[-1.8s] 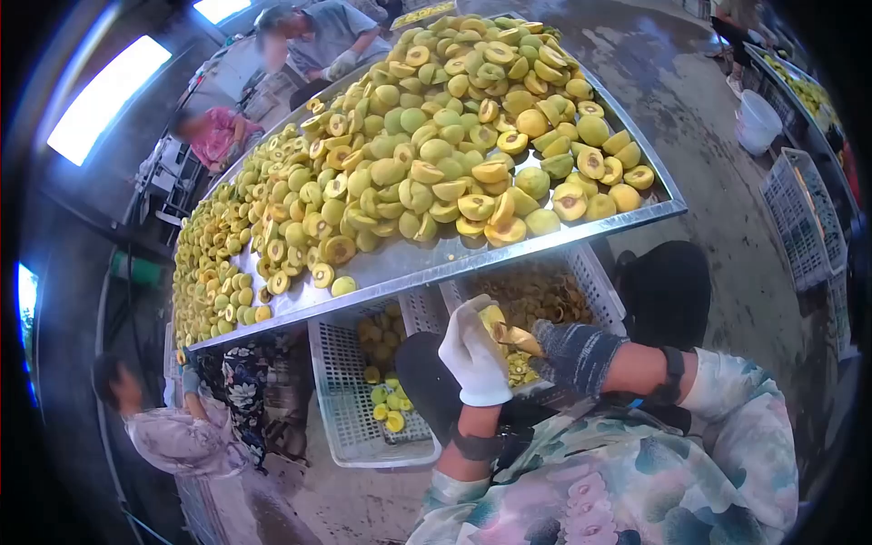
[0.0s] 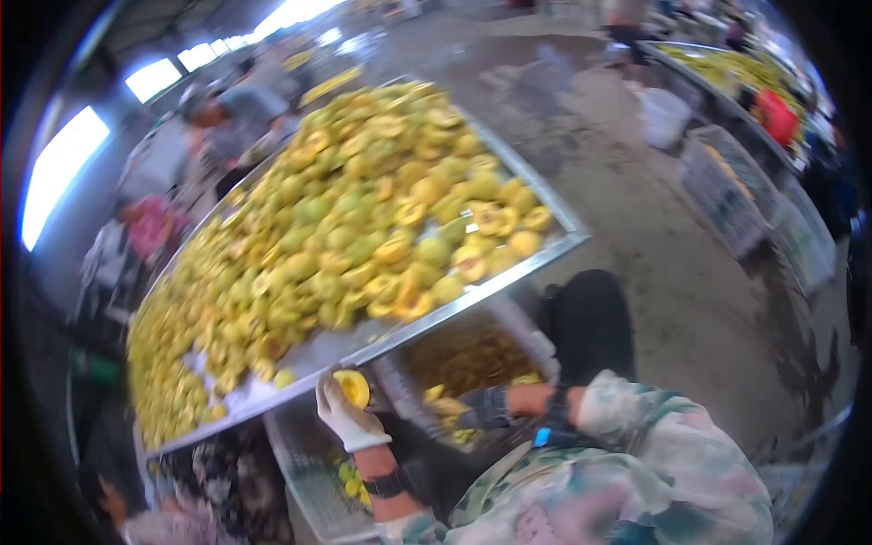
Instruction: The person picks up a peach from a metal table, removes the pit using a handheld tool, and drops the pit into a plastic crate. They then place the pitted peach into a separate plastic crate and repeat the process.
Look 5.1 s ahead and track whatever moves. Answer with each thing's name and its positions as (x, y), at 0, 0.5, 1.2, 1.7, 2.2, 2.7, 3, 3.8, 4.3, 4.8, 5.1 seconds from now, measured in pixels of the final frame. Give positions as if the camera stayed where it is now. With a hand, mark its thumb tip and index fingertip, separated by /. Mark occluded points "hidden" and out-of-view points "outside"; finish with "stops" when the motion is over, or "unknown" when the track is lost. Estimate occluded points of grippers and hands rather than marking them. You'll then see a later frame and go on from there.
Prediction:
wooden-handled pitting tool: (448, 406) (469, 382) (471, 371) (418, 384) (402, 390) (408, 402) (422, 400) (438, 398) stops
yellow peach half: hidden hidden (324, 345) (365, 379) (380, 392) (389, 391) (393, 389) (417, 389) (414, 379) (432, 377) (427, 369)
left hand: (329, 378)/(337, 370) (309, 368)/(288, 358) (305, 357)/(311, 329) (334, 371)/(345, 354) (350, 391)/(366, 368) (350, 392)/(371, 367) (356, 392)/(378, 369) (393, 369)/(412, 363) (397, 362)/(404, 353) (408, 358)/(419, 353) (394, 357)/(413, 349)
right hand: (463, 421)/(450, 417) (475, 405)/(483, 396) (473, 396)/(479, 379) (424, 414)/(429, 391) (408, 418)/(411, 389) (410, 421)/(406, 395) (421, 427)/(429, 408) (435, 429)/(445, 407) (443, 425)/(447, 399) (453, 409)/(448, 424) (456, 413)/(444, 421)

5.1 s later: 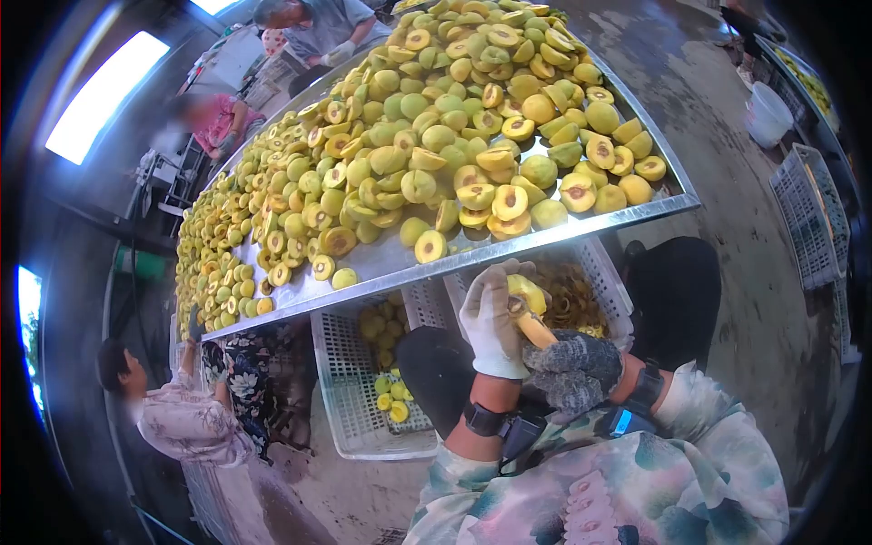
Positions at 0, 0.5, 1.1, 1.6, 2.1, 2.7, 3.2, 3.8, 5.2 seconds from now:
wooden-handled pitting tool: (534, 328) (555, 322) (563, 317) (524, 297) (518, 310) (525, 321) (529, 324) (528, 310) (554, 287)
yellow peach half: (526, 294) (391, 321) hidden hidden hidden hidden hidden hidden hidden
yellow peach half: (431, 247) (431, 247) (448, 231) (453, 263) (478, 280) (497, 297) (496, 304) (507, 296) (528, 317)
left hand: (494, 272)/(514, 267) (377, 301)/(376, 298) (453, 235)/(435, 219) (419, 252)/(442, 241) (454, 274)/(452, 273) (470, 293)/(472, 281) (467, 308)/(474, 283) (459, 305)/(481, 264) (491, 324)/(522, 292)
right hand: (543, 352)/(526, 357) (558, 356)/(560, 338) (559, 346)/(566, 332) (518, 332)/(520, 308) (511, 345)/(511, 319) (514, 359)/(511, 328) (518, 358)/(519, 333) (522, 344)/(516, 322) (535, 327)/(532, 298)

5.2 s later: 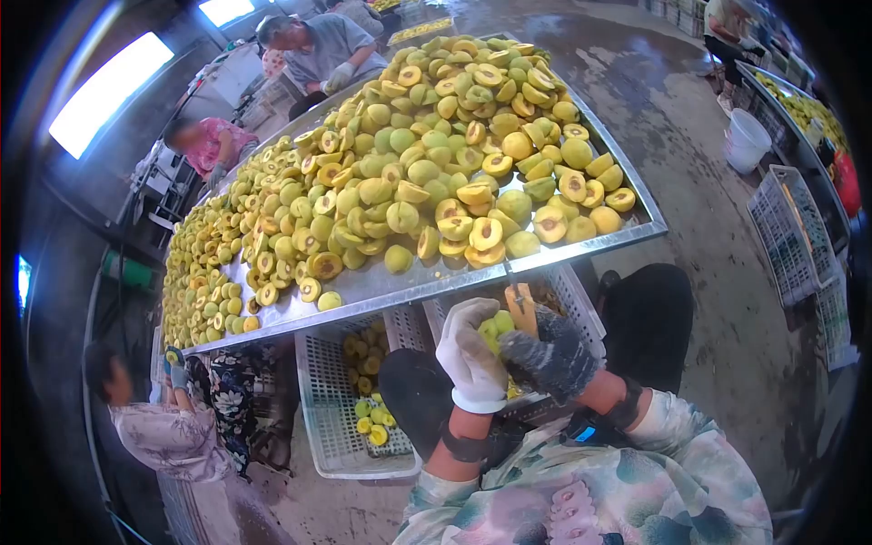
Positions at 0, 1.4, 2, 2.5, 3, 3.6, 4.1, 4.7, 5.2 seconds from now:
wooden-handled pitting tool: (520, 307) (503, 351) (514, 364) (507, 354) (515, 354) (508, 354) (506, 358) (497, 370) (536, 334)
yellow peach half: (496, 331) (472, 331) (487, 349) (480, 333) (500, 335) (498, 342) (495, 341) (492, 342) hidden
left hand: (461, 335)/(492, 312) (433, 306)/(476, 312) (456, 303)/(492, 330) (477, 324)/(479, 305) (484, 304)/(494, 307) (483, 308)/(491, 311) (482, 313)/(496, 316) (461, 322)/(494, 315) (337, 329)/(302, 317)
right hand: (503, 342)/(502, 317) (498, 386)/(505, 355) (522, 388)/(528, 361) (498, 381)/(500, 360) (497, 381)/(491, 361) (495, 386)/(487, 372) (505, 381)/(500, 387) (509, 386)/(496, 392) (529, 352)/(539, 355)

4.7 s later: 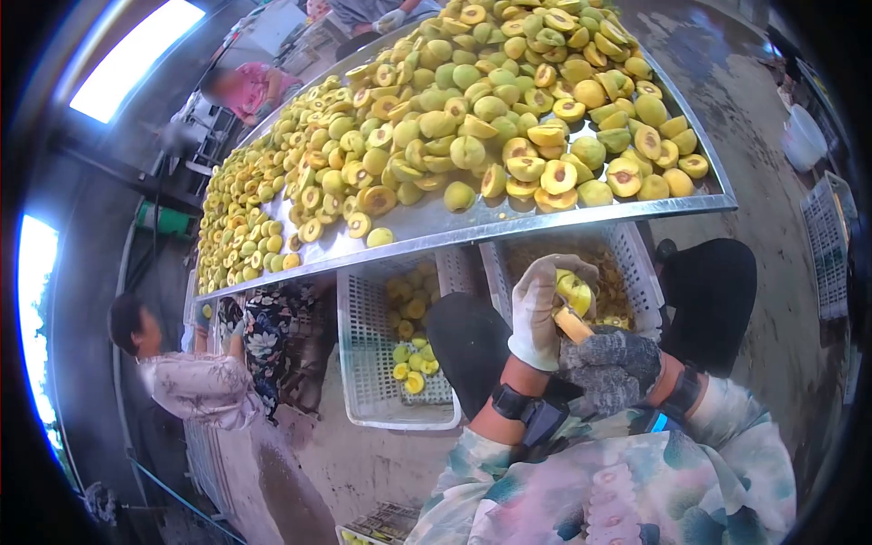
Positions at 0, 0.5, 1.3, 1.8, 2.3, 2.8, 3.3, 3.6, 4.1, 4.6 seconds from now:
wooden-handled pitting tool: (571, 324) (602, 291) (565, 271) (558, 283) (566, 302) (581, 304) (557, 295) (581, 314) (590, 297) (587, 240)
yellow-green peach half: (459, 196) (459, 196) (494, 223) (538, 262) (554, 277) (575, 271) (553, 257) (406, 281) hidden hidden
peach pit: hidden hidden (494, 225) (534, 267) hidden hidden hidden (570, 282) hidden hidden
left hand: (543, 265)/(574, 263) (390, 267)/(352, 252) (470, 213)/(489, 200) (509, 240)/(534, 235) (526, 246)/(549, 247) (548, 239)/(572, 244) (520, 228)/(548, 235) (392, 261)/(387, 259) (485, 186)/(466, 179) (492, 184)/(489, 180)
right hand: (584, 343)/(566, 348) (593, 309)/(601, 315) (560, 300)/(564, 286) (553, 316)/(564, 293) (563, 332)/(569, 311) (597, 333)/(572, 336) (564, 320)/(561, 335) (575, 330)/(575, 326) (585, 317)/(587, 312) (573, 274)/(576, 251)

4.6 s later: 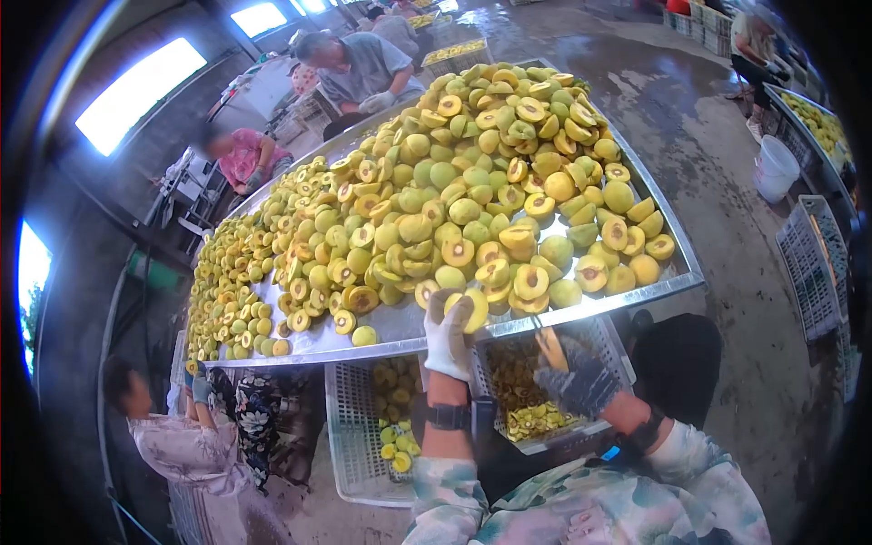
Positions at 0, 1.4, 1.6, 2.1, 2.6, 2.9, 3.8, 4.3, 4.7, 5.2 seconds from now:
wooden-handled pitting tool: (550, 347) (524, 402) (533, 409) (543, 411) (541, 423) (540, 419) (565, 379) (528, 387) (524, 399) (548, 419)
yellow peach half: (467, 311) (504, 401) (516, 405) (531, 401) (535, 408) (522, 393) hidden hidden hidden hidden
yellow-green peach half: (450, 278) (450, 278) (450, 278) (450, 278) (450, 278) (450, 278) (460, 303) (488, 367) (502, 390) (520, 411)
peach pit: hidden hidden hidden hidden hidden hidden hidden (490, 365) (504, 385) hidden
left hand: (464, 300)/(461, 295) (474, 381)/(489, 362) (490, 374)/(502, 367) (512, 374)/(513, 371) (510, 379)/(525, 374) (485, 369)/(512, 360) (458, 300)/(459, 287) (450, 347)/(498, 333) (481, 374)/(500, 360) (523, 395)/(526, 381)
right hand: (537, 380)/(542, 356) (514, 431)/(529, 410) (524, 436)/(536, 413) (530, 436)/(532, 427) (533, 445)/(526, 445) (558, 426)/(541, 436) (558, 404)/(563, 404) (523, 418)/(532, 393) (524, 427)/(530, 404) (547, 451)/(547, 431)

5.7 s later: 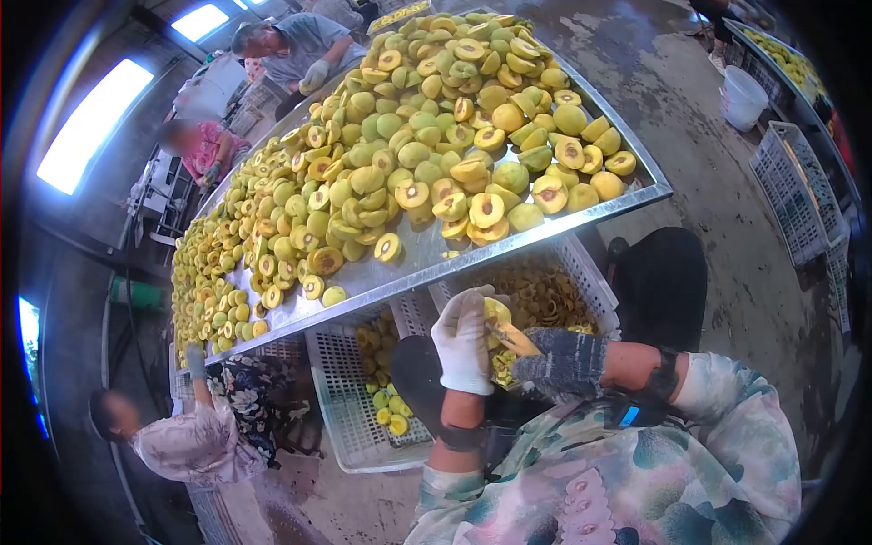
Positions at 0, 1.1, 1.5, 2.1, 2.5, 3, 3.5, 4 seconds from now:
wooden-handled pitting tool: (514, 338) (512, 320) (530, 324) (530, 291) (493, 313) (499, 325) (506, 333) (504, 338)
yellow-green peach half: (495, 319) (467, 300) hidden hidden hidden hidden hidden hidden
yellow peach half: (387, 247) (387, 247) (387, 247) (403, 234) (445, 281) (463, 306) (482, 312) (490, 311)
left hand: (473, 297)/(489, 292) (427, 290)/(458, 281) (344, 323)/(314, 316) (412, 233)/(395, 222) (431, 271)/(426, 266) (453, 295)/(441, 296) (458, 291)/(476, 285) (454, 290)/(489, 287)
right hand: (507, 371)/(509, 371) (535, 332)/(523, 349) (531, 344)/(539, 345) (525, 321)/(532, 318) (486, 345)/(484, 330) (492, 360)/(492, 337) (502, 363)/(499, 357) (508, 365)/(502, 373)

